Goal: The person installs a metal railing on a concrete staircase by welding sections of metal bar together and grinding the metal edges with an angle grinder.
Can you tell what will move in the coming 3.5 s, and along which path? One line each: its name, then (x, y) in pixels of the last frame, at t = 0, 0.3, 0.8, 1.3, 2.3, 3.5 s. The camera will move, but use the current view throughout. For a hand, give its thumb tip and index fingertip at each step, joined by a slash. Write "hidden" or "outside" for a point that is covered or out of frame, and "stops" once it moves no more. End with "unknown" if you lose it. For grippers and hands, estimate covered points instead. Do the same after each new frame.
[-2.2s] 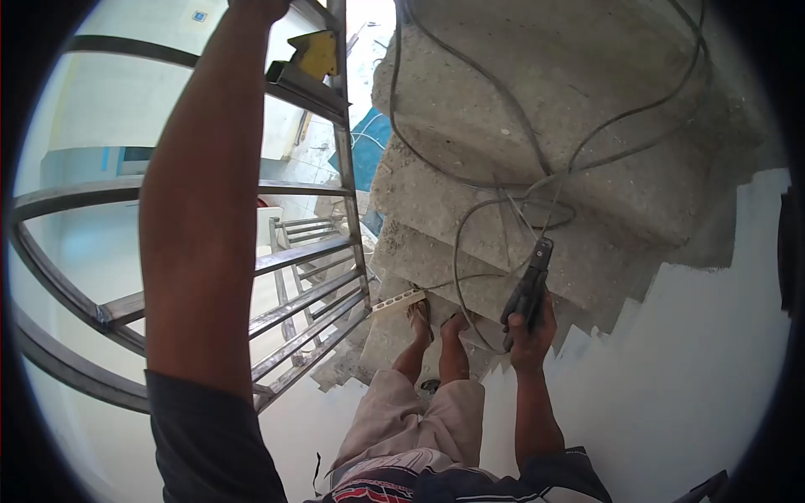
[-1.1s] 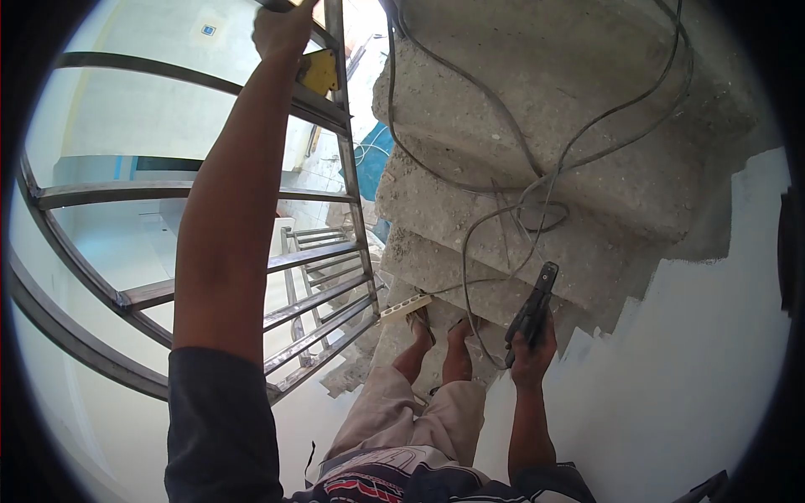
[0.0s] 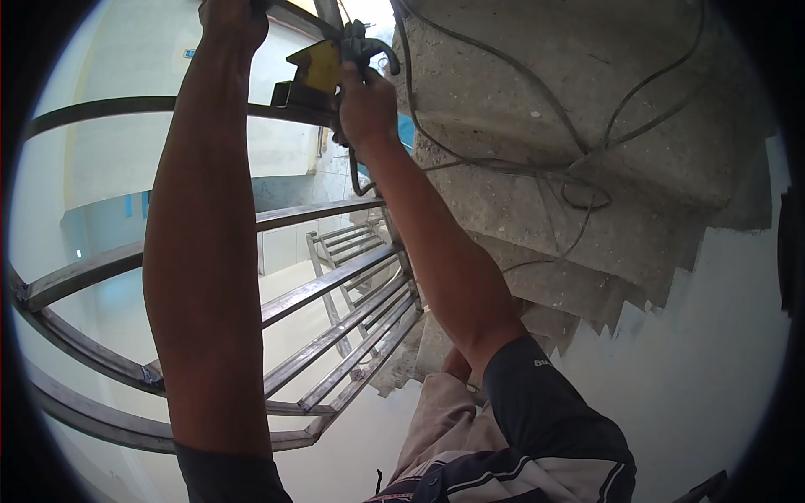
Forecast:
black welding electrode holder: (353, 69) (364, 70) (355, 59) (382, 56) (398, 86) (373, 54)
right hand: (348, 64)/(340, 79) (372, 57)/(354, 73) (353, 46)/(338, 65) (371, 46)/(356, 60) (405, 80)/(385, 87) (377, 41)/(356, 51)

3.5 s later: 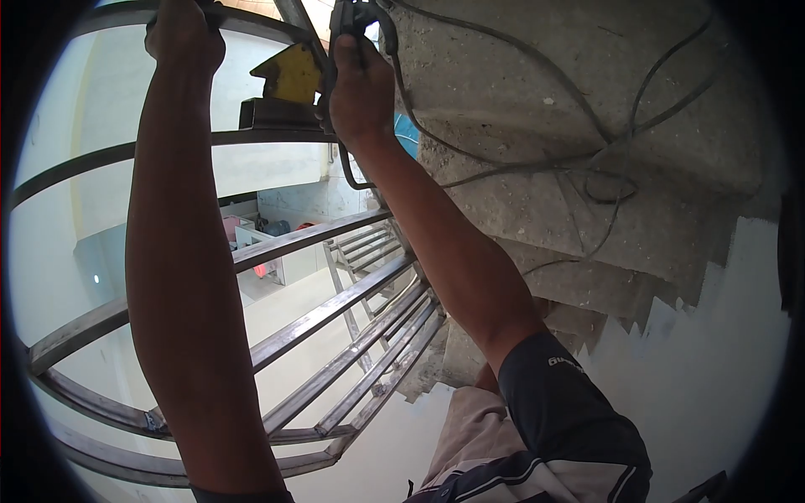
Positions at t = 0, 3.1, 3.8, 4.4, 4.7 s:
black welding electrode holder: (345, 50) hidden (528, 250) (541, 258) (535, 267)

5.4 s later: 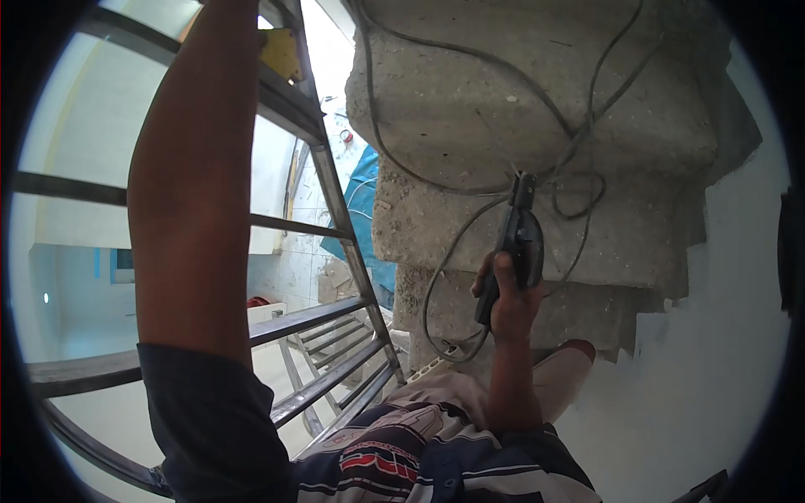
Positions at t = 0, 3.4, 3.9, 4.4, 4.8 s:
black welding electrode holder: (512, 241) hidden hidden hidden (356, 33)

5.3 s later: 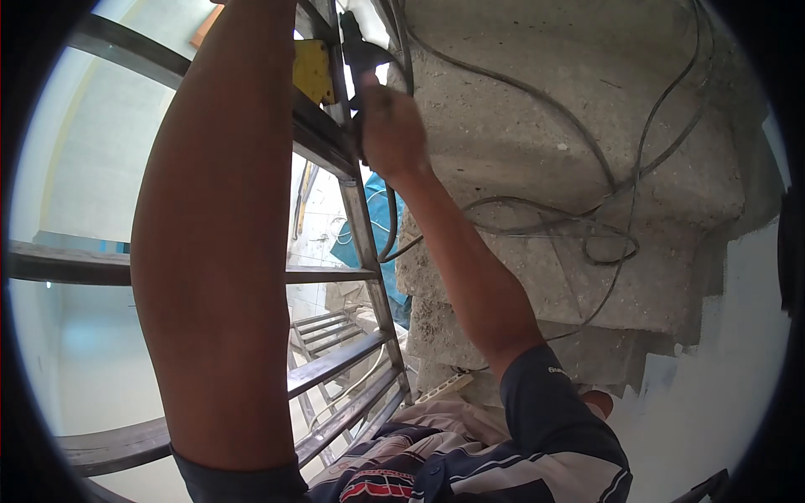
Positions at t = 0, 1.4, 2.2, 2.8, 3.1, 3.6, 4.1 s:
black welding electrode holder: (361, 75) (403, 57) (358, 55) (358, 51) (452, 83) (472, 120) (584, 103)
right hand: (371, 71)/(360, 111) (412, 53)/(378, 85) (363, 56)/(362, 77) (364, 53)/(361, 78) (437, 93)/(424, 104) (456, 141)/(452, 147) (553, 115)/(552, 111)

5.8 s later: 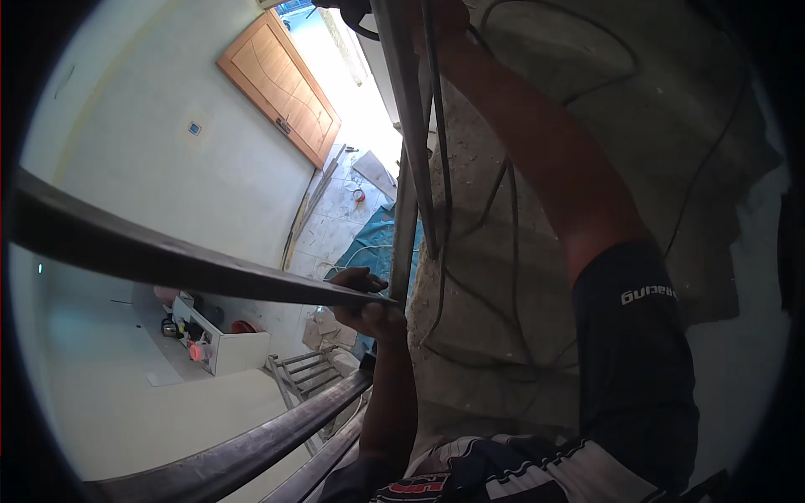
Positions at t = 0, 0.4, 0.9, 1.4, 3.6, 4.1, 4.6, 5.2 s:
black welding electrode holder: (355, 10) (363, 23) (356, 31) hidden hidden hidden (447, 366) hidden
left hand: (365, 300)/(362, 269) (323, 304)/(356, 267) (336, 292)/(354, 261) (317, 312)/(356, 263) unknown

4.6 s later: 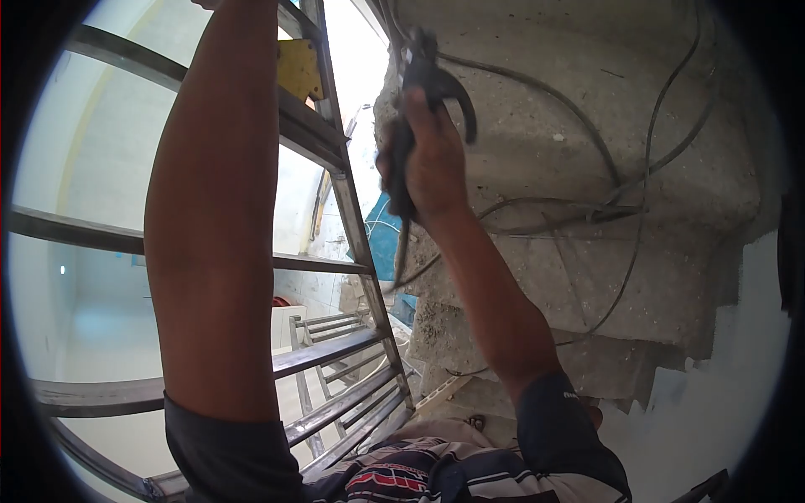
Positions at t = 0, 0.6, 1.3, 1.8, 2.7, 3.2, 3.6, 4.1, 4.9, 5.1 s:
black welding electrode holder: (411, 111) hidden hidden (334, 46) (417, 129) (400, 110) (388, 109) (395, 105) (391, 101) (400, 109)

